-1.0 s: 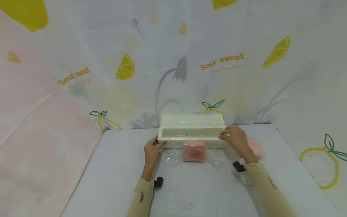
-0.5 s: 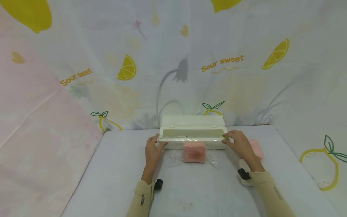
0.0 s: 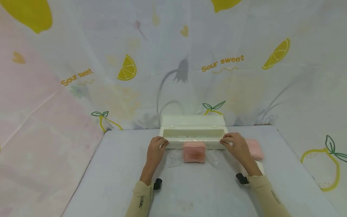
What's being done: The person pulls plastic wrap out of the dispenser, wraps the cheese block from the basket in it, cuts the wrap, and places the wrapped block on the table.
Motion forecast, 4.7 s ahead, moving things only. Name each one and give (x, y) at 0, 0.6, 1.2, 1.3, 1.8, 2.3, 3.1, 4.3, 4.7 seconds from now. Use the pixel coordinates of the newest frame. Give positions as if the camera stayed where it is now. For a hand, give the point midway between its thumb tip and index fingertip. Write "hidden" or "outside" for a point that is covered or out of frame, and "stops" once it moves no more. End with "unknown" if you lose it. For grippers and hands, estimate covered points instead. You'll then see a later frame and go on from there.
pink cheese block: (194, 153) (194, 153) (194, 153) (194, 153) (194, 153) (196, 156) (193, 177) (192, 176) (193, 181)
clear plastic wrap sheet: (194, 151) (195, 155) (195, 158) (195, 157) (196, 157) (196, 156) (193, 177) (192, 173) (193, 177)
left hand: (165, 143) (168, 159) (170, 162) (171, 159) (181, 157) (180, 157) (182, 162) (193, 198) (190, 185)
right hand: (219, 143) (219, 154) (217, 160) (216, 159) (208, 157) (205, 158) (203, 196) (193, 194) (192, 186)

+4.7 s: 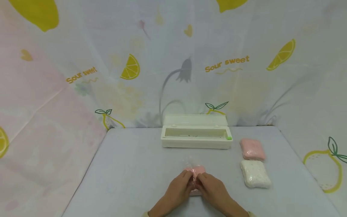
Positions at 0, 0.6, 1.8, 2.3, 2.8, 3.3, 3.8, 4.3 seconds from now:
pink cheese block: (195, 180) (196, 181) (192, 177) (193, 172) (192, 174) (193, 175) (192, 175) (194, 171)
left hand: (192, 184) (190, 186) (187, 181) (188, 176) (196, 184) (191, 176) (188, 185) (189, 172)
right hand: (194, 185) (194, 177) (212, 174) (210, 178) (197, 185) (192, 176) (193, 181) (195, 173)

